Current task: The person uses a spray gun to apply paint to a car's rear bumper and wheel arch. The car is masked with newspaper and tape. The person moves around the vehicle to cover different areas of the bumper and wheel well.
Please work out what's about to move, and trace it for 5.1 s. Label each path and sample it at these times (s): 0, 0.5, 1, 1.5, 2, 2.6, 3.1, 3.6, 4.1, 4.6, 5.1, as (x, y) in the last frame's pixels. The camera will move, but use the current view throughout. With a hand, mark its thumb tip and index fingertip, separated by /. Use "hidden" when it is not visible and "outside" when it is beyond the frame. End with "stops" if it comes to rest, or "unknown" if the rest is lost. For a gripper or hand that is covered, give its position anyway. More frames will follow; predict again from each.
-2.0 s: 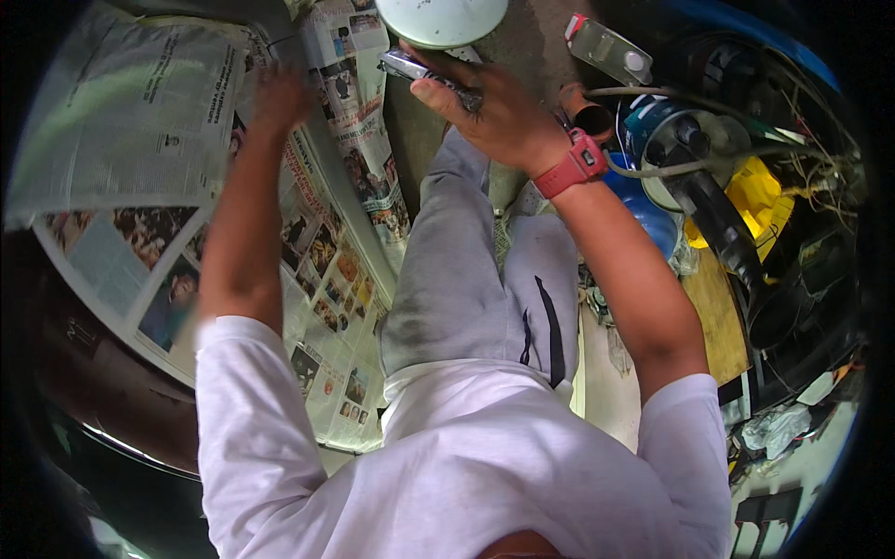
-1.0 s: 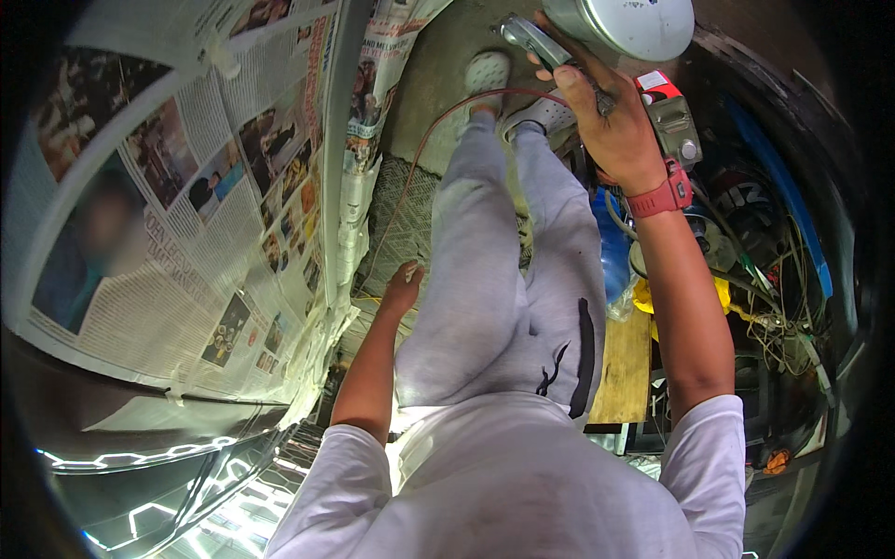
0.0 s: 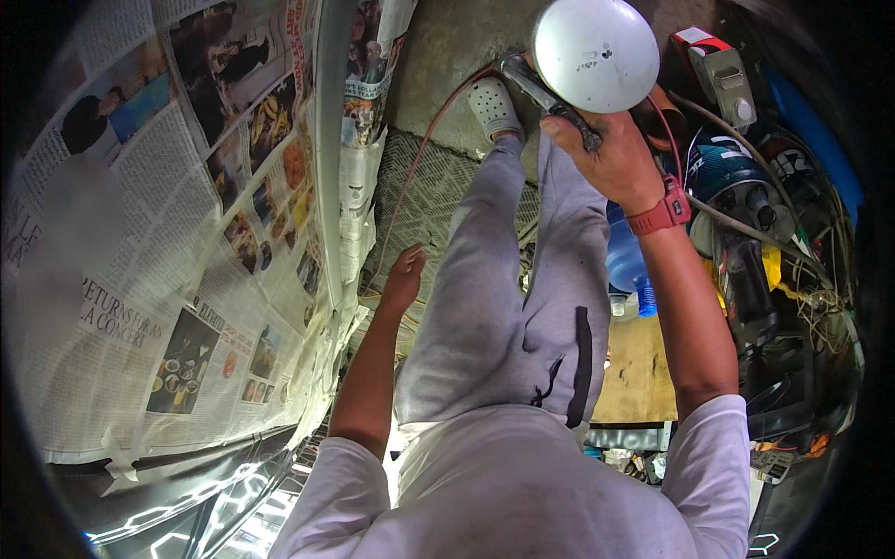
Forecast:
metal spray gun with paint cup: (571, 77) (604, 21) hidden hidden hidden hidden hidden hidden hidden hidden hidden
red air hose: (436, 117) (480, 86) hidden hidden hidden hidden hidden hidden hidden hidden hidden
left hand: (423, 254)/(420, 246) (424, 238)/(420, 231) (450, 185)/(442, 172) outside outside unknown
right hand: (540, 128)/(546, 97) (564, 61)/(566, 21) unknown

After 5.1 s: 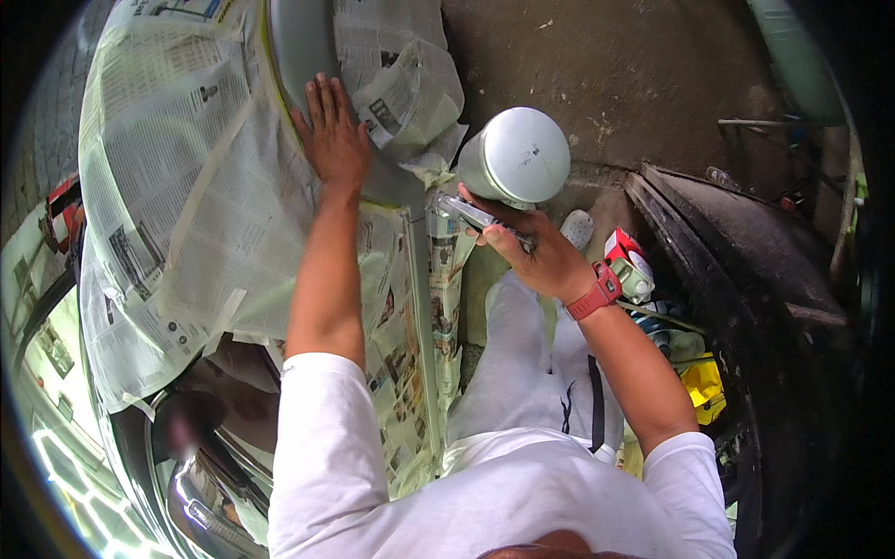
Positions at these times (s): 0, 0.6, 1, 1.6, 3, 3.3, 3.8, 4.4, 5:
metal spray gun with paint cup: (496, 184) outside outside outside (415, 3) outside outside outside outside
red air hose: hidden hidden hidden hidden (644, 205) (749, 163) (735, 21) (761, 3) outside
left hand: (360, 123)/(335, 80) outside outside (356, 43)/(357, 29) outside outside outside outside unknown
right hand: (484, 231)/(465, 198) outside outside outside outside/(477, 66) outside/(580, 79) unknown

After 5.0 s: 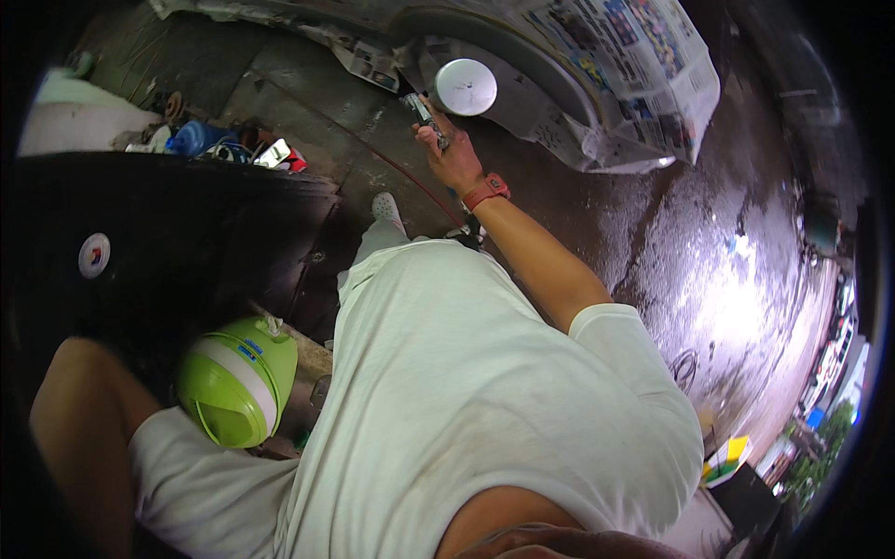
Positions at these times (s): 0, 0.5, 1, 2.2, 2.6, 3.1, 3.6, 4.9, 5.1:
metal spray gun with paint cup: (445, 103) (592, 160) (557, 140) (540, 121) (584, 174) (575, 145) (514, 82) (614, 151) (588, 118)
red air hose: (406, 175) (402, 172) (407, 156) (402, 111) (415, 134) (428, 120) (412, 89) (449, 146) (454, 128)
left hand: (441, 551)/(483, 527) (495, 438)/(565, 385) (408, 47)/(424, 55) (479, 152)/(484, 160) (527, 185)/(527, 195) (512, 167)/(514, 177) (460, 131)/(466, 135) (376, 173)/(374, 168) (375, 171)/(373, 165)
right hand: (421, 128)/(428, 101) (584, 151)/(564, 148) (552, 134)/(526, 136) (535, 109)/(508, 113) (588, 164)/(564, 159) (573, 136)/(546, 134) (507, 74)/(491, 76) (616, 146)/(587, 141) (588, 116)/(563, 113)

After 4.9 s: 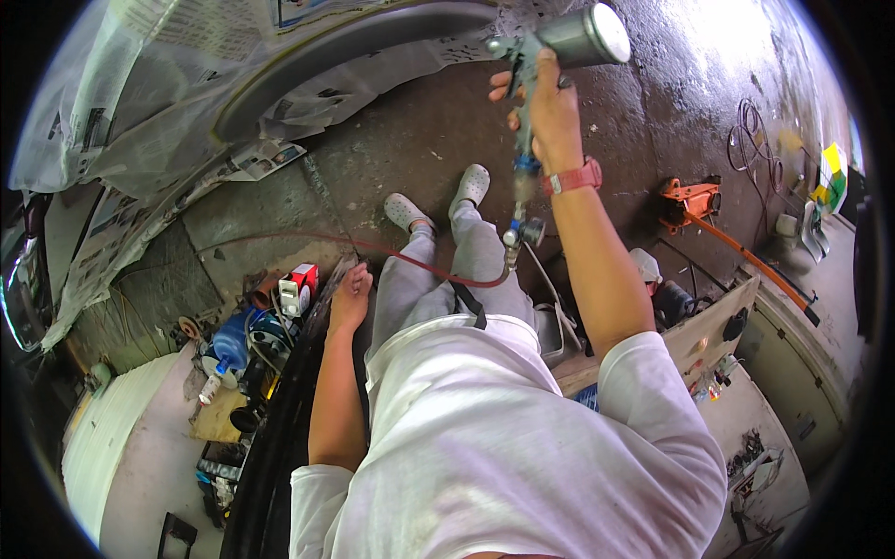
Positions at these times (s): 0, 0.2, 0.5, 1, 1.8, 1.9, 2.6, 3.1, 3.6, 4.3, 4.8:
metal spray gun with paint cup: (548, 53) (482, 59) (421, 55) (576, 44) (582, 41) (583, 41) (502, 24) (569, 31) (579, 56) (457, 95) (295, 145)
red air hose: (392, 254) (376, 261) (375, 266) (402, 251) (425, 235) (424, 235) (417, 233) (413, 239) (422, 207) (364, 206) (283, 258)
left hand: (368, 276)/(362, 266) (365, 274)/(359, 265) (359, 302)/(352, 296) (360, 285)/(353, 277) (363, 286)/(354, 279) (365, 284)/(356, 277) (377, 289)/(367, 281) (376, 295)/(369, 289) (372, 295)/(363, 287) (391, 305)/(383, 299) (340, 253)/(339, 239)
right hand: (546, 50)/(507, 68) (480, 63)/(450, 80) (419, 56)/(390, 73) (578, 37)/(540, 50) (580, 30)/(547, 42) (581, 30)/(549, 42) (496, 23)/(461, 46) (574, 22)/(534, 35) (574, 55)/(544, 61) (432, 117)/(428, 93) (288, 172)/(290, 158)

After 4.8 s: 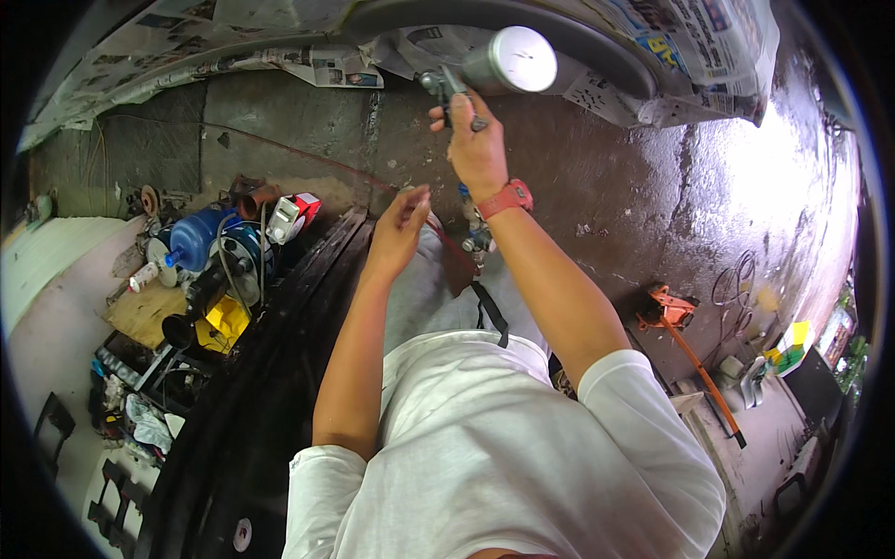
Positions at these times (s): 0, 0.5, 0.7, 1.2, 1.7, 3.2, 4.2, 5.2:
metal spray gun with paint cup: (475, 78) (475, 91) (342, 117) (310, 72) (294, 73) (301, 113) (423, 96) (442, 118)
red air hose: (378, 179) (325, 188) (297, 173) (382, 226) (398, 207) (284, 146) (307, 150) (306, 171)
left hand: (426, 207)/(424, 191) (446, 165)/(433, 112) (362, 144)/(370, 132) (297, 78)/(341, 76) (280, 80)/(320, 72) (301, 119)/(320, 112) (333, 45)/(323, 40) (333, 23)/(325, 25)
right hand: (458, 97)/(451, 85) (391, 135)/(450, 79) (321, 209)/(345, 129) (514, 313)/(535, 290) (504, 316)/(522, 299) (470, 270)/(483, 239) (409, 130)/(410, 94) (423, 146)/(428, 114)

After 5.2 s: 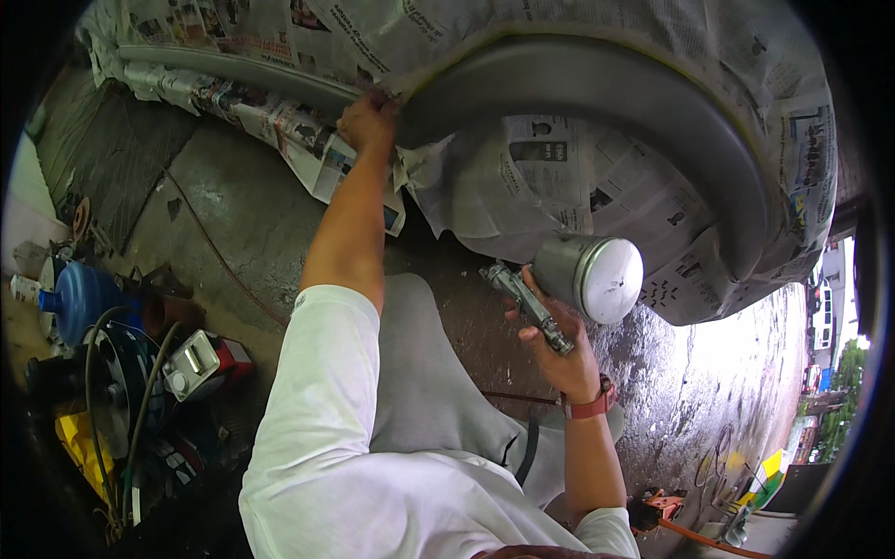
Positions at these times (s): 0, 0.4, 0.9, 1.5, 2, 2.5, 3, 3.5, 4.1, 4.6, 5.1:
metal spray gun with paint cup: (557, 288) (530, 182) (275, 216) (305, 111) (469, 170) (603, 221) (567, 306) (554, 319) (529, 227) (295, 179) (319, 96)
red air hose: (259, 300) (294, 340) (478, 407) (403, 434) (517, 425) (474, 334) (343, 292) (338, 294) (296, 272) (471, 411) (426, 435)
left hand: (391, 103)/(377, 103) (475, 244)/(452, 192) (274, 226)/(297, 211) (303, 123)/(318, 146) (421, 197)/(434, 177) (368, 128)/(349, 95) (371, 97)/(389, 69) (380, 96)/(410, 77) (412, 218)/(408, 184) (314, 200)/(318, 189) (325, 126)/(328, 140)
right hand: (511, 332)/(524, 276) (484, 265)/(487, 193) (433, 389)/(408, 281) (534, 369)/(548, 342) (461, 286)/(476, 224) (557, 261)/(550, 230) (516, 343)/(536, 303) (509, 349)/(528, 317) (473, 274)/(505, 227) (421, 364)/(416, 259) (520, 358)/(531, 331)

